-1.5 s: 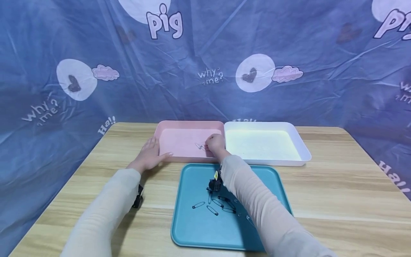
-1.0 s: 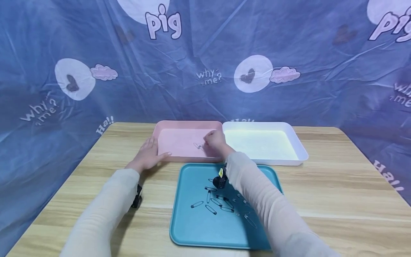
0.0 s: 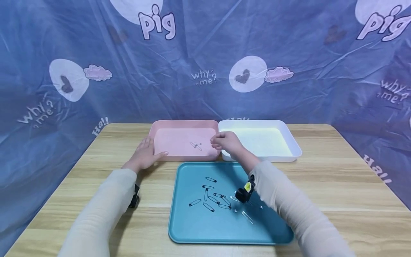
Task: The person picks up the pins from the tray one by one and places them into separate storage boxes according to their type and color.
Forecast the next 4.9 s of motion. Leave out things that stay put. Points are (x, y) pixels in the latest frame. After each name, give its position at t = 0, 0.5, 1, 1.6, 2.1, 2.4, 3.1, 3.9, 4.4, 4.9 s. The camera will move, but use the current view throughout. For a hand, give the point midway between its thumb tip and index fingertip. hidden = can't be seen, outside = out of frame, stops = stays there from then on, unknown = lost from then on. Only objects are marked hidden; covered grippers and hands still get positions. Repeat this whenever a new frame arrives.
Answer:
right hand: (215, 140) (226, 149) (233, 159) (240, 170) (244, 182) (245, 189) (246, 198) (245, 197) (245, 197) (250, 196)

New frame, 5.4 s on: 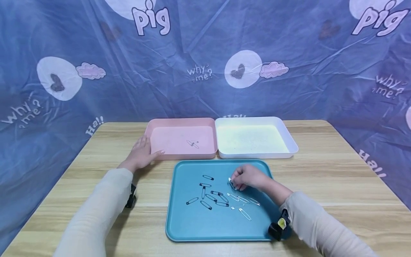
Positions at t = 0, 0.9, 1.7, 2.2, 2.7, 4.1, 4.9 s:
silver safety pin: (232, 183) (222, 167) (211, 151) (206, 145) (200, 141) (190, 143) (190, 145)
right hand: (237, 184) (227, 166) (214, 150) (209, 143) (204, 141) (194, 142) (193, 145)

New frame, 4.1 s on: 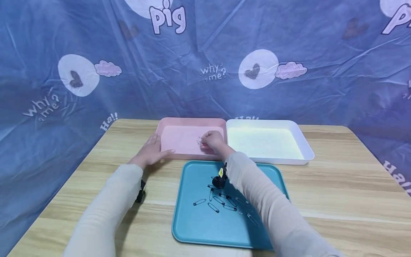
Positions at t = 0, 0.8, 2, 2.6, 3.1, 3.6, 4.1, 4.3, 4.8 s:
right hand: (205, 140) (204, 143) (211, 140) (217, 143) (223, 149) (230, 158) (239, 168) (243, 173) (250, 183)

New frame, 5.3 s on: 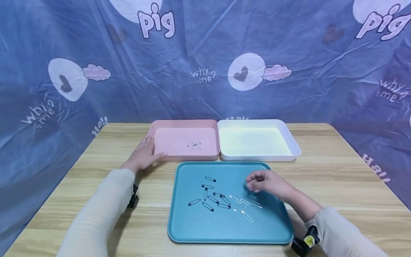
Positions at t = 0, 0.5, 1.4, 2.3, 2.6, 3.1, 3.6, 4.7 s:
silver safety pin: (256, 204) (256, 204) (257, 206) (256, 199) (252, 194) (244, 180) (232, 164) (210, 149)
right hand: (252, 185) (261, 193) (264, 209) (263, 201) (259, 196) (249, 180) (236, 164) (213, 147)

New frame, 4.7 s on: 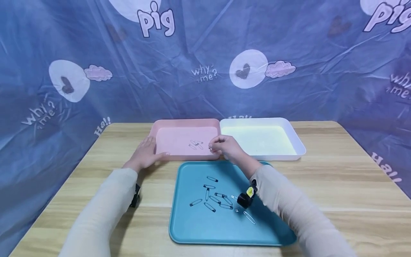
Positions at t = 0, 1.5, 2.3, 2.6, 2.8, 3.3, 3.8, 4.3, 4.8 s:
silver safety pin: (211, 148) (199, 144) (202, 142) (199, 146) stops
right hand: (213, 146) (202, 143) (204, 143) (206, 142) (206, 141) (209, 142) (215, 150) (227, 158) (238, 170)

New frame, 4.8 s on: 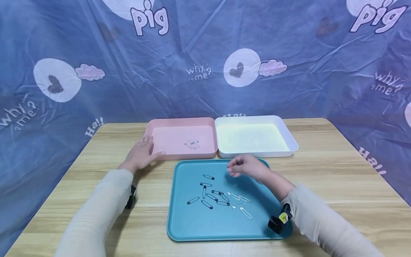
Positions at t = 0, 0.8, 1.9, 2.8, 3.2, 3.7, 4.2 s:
silver safety pin: (244, 198) (244, 198) (244, 198) (243, 198) (244, 198) (245, 195) (238, 186)
right hand: (232, 170) (246, 187) (249, 202) (251, 201) (251, 202) (250, 197) (244, 188)

